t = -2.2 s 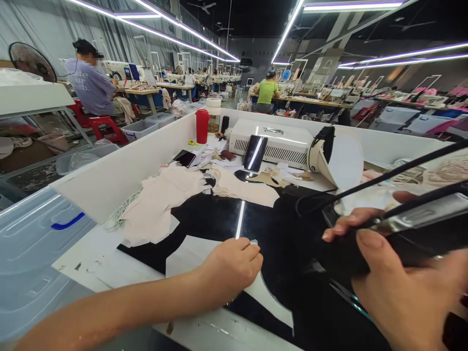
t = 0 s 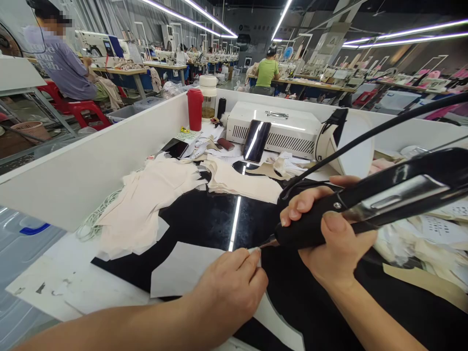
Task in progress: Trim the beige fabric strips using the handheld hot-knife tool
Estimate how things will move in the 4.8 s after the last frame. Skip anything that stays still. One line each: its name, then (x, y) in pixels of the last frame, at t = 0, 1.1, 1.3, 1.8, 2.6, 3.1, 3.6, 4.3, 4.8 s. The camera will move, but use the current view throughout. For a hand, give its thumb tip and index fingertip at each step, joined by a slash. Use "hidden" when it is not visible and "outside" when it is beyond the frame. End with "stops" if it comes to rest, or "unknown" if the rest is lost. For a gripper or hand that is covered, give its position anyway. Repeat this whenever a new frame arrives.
black handheld hot-knife tool: (374, 202) (375, 203) (379, 204) (373, 207) outside hidden hidden hidden hidden
pale fabric piece with beige strip: (203, 268) (203, 268) (203, 269) (204, 268) (192, 262) (213, 268) (209, 260) stops
left hand: (256, 273)/(258, 277) (255, 267)/(257, 274) (255, 267)/(257, 273) (256, 264)/(258, 267) (250, 265)/(244, 267) (270, 322)/(278, 314) (266, 307)/(264, 315) (277, 314)/(265, 317) (277, 320)/(268, 324)
right hand: (318, 209)/(331, 184) (315, 204)/(333, 184) (319, 206)/(335, 185) (314, 211)/(327, 189) (422, 284)/(417, 234) unknown

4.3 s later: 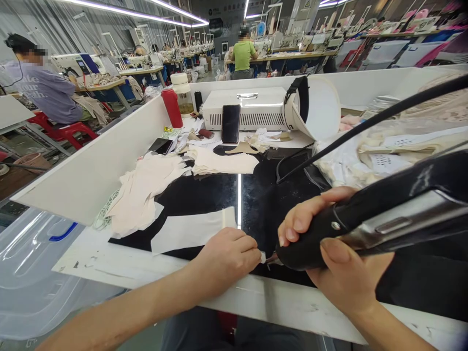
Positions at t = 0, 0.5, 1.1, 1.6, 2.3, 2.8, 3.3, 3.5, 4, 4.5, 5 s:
black handheld hot-knife tool: (382, 219) (381, 218) (379, 210) (376, 214) (375, 214) (378, 213) (381, 229) (382, 220) (364, 216) (339, 206) (322, 202)
left hand: (258, 253)/(253, 260) (257, 257)/(255, 264) (259, 260)/(256, 265) (255, 258)/(253, 261) (244, 264)/(250, 269) (242, 265)/(253, 267) (248, 271)/(254, 267) (248, 272)/(253, 266) (247, 276)/(251, 271) stops
right hand: (314, 234)/(327, 200) (322, 234)/(334, 199) (321, 227)/(333, 195) (315, 227)/(330, 196) (312, 227)/(329, 198) (315, 227)/(331, 198) (314, 238)/(329, 207) (317, 232)/(333, 201) (306, 230)/(324, 201) (289, 220)/(308, 192) (275, 216)/(294, 192)

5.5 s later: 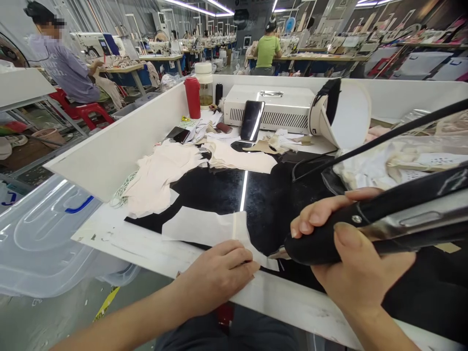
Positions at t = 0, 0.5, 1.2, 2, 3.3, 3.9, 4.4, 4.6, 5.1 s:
black handheld hot-knife tool: (391, 214) (383, 226) (405, 233) (428, 200) (334, 172) (332, 172) (335, 169) (331, 171) (329, 174)
pale fabric piece with beige strip: (216, 229) (217, 229) (217, 229) (232, 228) (222, 238) stops
left hand: (254, 268)/(258, 269) (254, 272)/(254, 276) (254, 272)/(253, 276) (225, 237)/(234, 238) (242, 242)/(252, 222) stops
right hand: (330, 221)/(351, 197) (324, 234)/(337, 206) (337, 233)/(354, 208) (335, 201)/(355, 187) (289, 173)/(299, 163) (285, 172)/(298, 166) (288, 171)/(301, 163) (285, 172)/(299, 164) (282, 174)/(296, 168)

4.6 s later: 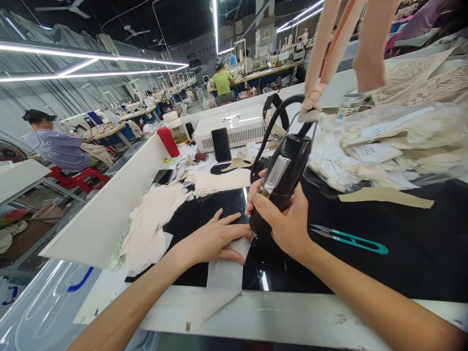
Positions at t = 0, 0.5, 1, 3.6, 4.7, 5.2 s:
black handheld hot-knife tool: (282, 179) (281, 182) (279, 189) (255, 203) (250, 181) (258, 180)
pale fabric piece with beige strip: (226, 270) (226, 270) (226, 272) (234, 274) (229, 275) (231, 281)
left hand: (246, 266)/(252, 246) (247, 265)/(252, 243) (244, 265)/(253, 240) (225, 249)/(236, 251) (224, 251)/(234, 251) (224, 258)/(236, 252)
right hand: (246, 192)/(260, 179) (245, 194)/(258, 183) (242, 202)/(254, 188) (240, 198)/(257, 176) (223, 196)/(239, 180) (226, 195)/(242, 181)

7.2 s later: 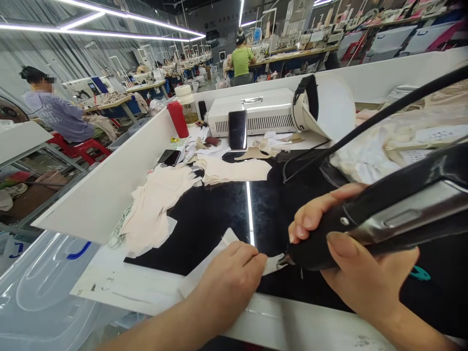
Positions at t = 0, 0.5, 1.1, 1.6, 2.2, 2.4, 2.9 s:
black handheld hot-knife tool: (388, 213) (383, 206) (363, 195) (360, 192) (339, 174) (349, 156) (402, 170)
pale fabric piece with beige strip: (230, 259) (227, 260) (229, 260) (229, 261) (247, 269) (247, 267) (250, 254)
left hand: (258, 262)/(266, 265) (255, 270)/(262, 266) (250, 268)/(262, 263) (256, 270)/(266, 262) (247, 252)/(250, 254) (246, 248)/(246, 255) (248, 250)/(242, 251)
right hand: (322, 227)/(335, 198) (310, 222)/(323, 193) (293, 215)/(307, 190) (287, 215)/(301, 191) (290, 199)/(312, 177) (314, 206)/(370, 172) unknown

